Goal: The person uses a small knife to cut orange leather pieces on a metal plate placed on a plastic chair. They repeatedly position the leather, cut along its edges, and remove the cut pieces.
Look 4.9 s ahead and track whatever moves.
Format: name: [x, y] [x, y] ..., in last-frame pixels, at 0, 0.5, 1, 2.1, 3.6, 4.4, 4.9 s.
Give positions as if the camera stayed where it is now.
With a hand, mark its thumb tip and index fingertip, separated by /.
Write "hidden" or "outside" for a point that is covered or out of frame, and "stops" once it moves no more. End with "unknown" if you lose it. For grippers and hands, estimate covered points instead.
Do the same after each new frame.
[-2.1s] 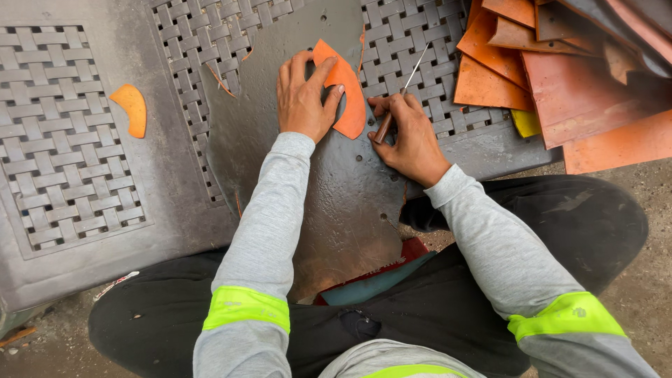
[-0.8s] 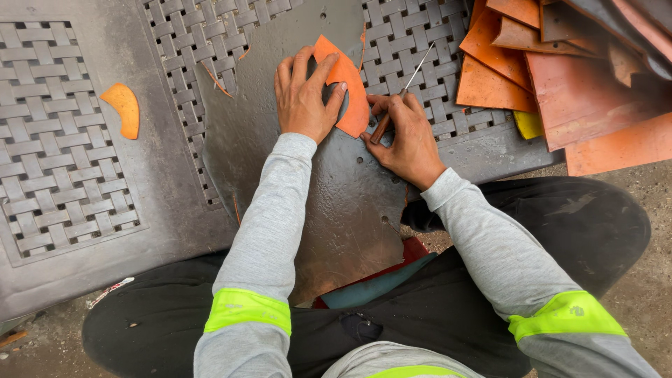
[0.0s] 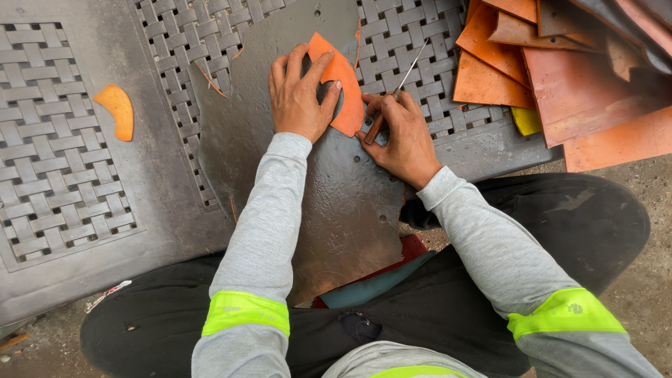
thin knife with wooden handle: [392, 99] [392, 98] [394, 94] [389, 18] [389, 53] [404, 108] [389, 151]
left hand: [338, 86]/[329, 56] [344, 95]/[330, 55] [352, 111]/[337, 62] [351, 126]/[336, 60] [357, 130]/[341, 61] stops
right hand: [360, 137]/[371, 111] [361, 136]/[371, 109] [361, 134]/[370, 102] [380, 12]/[374, 10] [391, 40]/[377, 50] [405, 98]/[394, 103] [389, 144]/[381, 142]

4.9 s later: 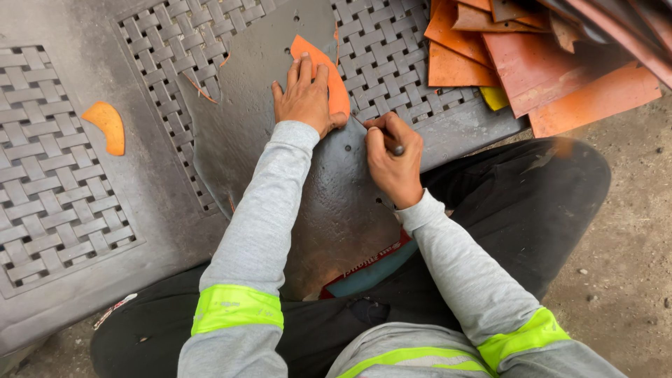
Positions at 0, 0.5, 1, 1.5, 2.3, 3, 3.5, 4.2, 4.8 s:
thin knife with wooden handle: [378, 135] [381, 167] [348, 159] [349, 160] [339, 51] [335, 57] [333, 58] [297, 40] outside
left hand: [346, 124]/[323, 66] [343, 126]/[324, 68] [343, 123]/[332, 67] [348, 128]/[333, 69] [341, 124]/[300, 57] [346, 124]/[303, 55] [345, 123]/[303, 54] [344, 120]/[306, 54] [349, 119]/[316, 59]
right hand: [377, 129]/[369, 129] [369, 154]/[361, 151] [341, 159]/[337, 147] [340, 155]/[339, 149] [327, 46]/[335, 61] [323, 54]/[331, 67] [321, 55]/[334, 67] [294, 52]/[306, 43] outside

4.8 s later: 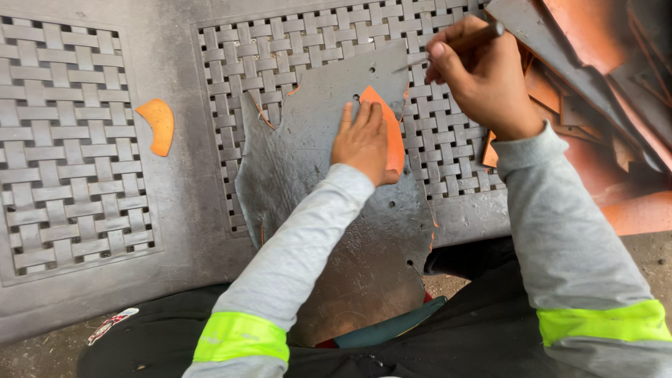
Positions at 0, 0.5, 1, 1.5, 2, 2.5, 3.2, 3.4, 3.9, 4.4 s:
curved orange template piece: [390, 128] [389, 128] [388, 125] [390, 128] [392, 127] [391, 121] [392, 117] [390, 121] [363, 174] [290, 261]
thin knife with wooden handle: [446, 49] [365, 78] [365, 74] [365, 77] [363, 77] [383, 38] [425, 52] [451, 57] [479, 213] [440, 225]
large dark gray sheet with holes: [339, 195] [339, 195] [339, 195] [339, 195] [339, 195] [339, 195] [339, 195] [339, 195] [339, 195] [341, 242]
left hand: [391, 180]/[375, 118] [415, 135]/[392, 115] [419, 142]/[397, 119] [422, 133]/[396, 110] [425, 139]/[402, 119] [417, 135]/[402, 118] [413, 137]/[405, 120] [410, 136]/[407, 128] [335, 181]/[346, 160] [269, 272]/[256, 241]
right hand: [433, 48]/[436, 54] [355, 82]/[373, 81] [356, 81]/[375, 76] [355, 83]/[372, 77] [354, 88]/[371, 80] [370, 45]/[385, 50] [413, 44]/[415, 45] [441, 59]/[435, 56] [465, 206]/[461, 196] [424, 234]/[428, 222]

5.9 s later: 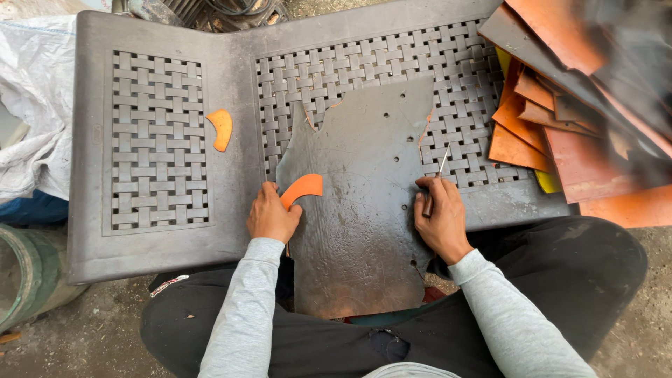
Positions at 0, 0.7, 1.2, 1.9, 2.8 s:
curved orange template piece: [301, 187] [275, 108] [243, 192] [220, 171] [376, 132]
thin knife with wooden handle: [436, 184] [387, 250] [475, 135] [462, 171] [407, 148]
large dark gray sheet with holes: [357, 202] [334, 177] [336, 154] [324, 180] [316, 170]
left hand: [297, 206]/[273, 185] [272, 128]/[262, 113] [245, 202]/[235, 189] [225, 184]/[211, 172] [345, 127]/[346, 119]
right hand: [421, 194]/[421, 183] [383, 268]/[377, 255] [461, 147]/[462, 137] [449, 181]/[449, 175] [395, 172]/[396, 155]

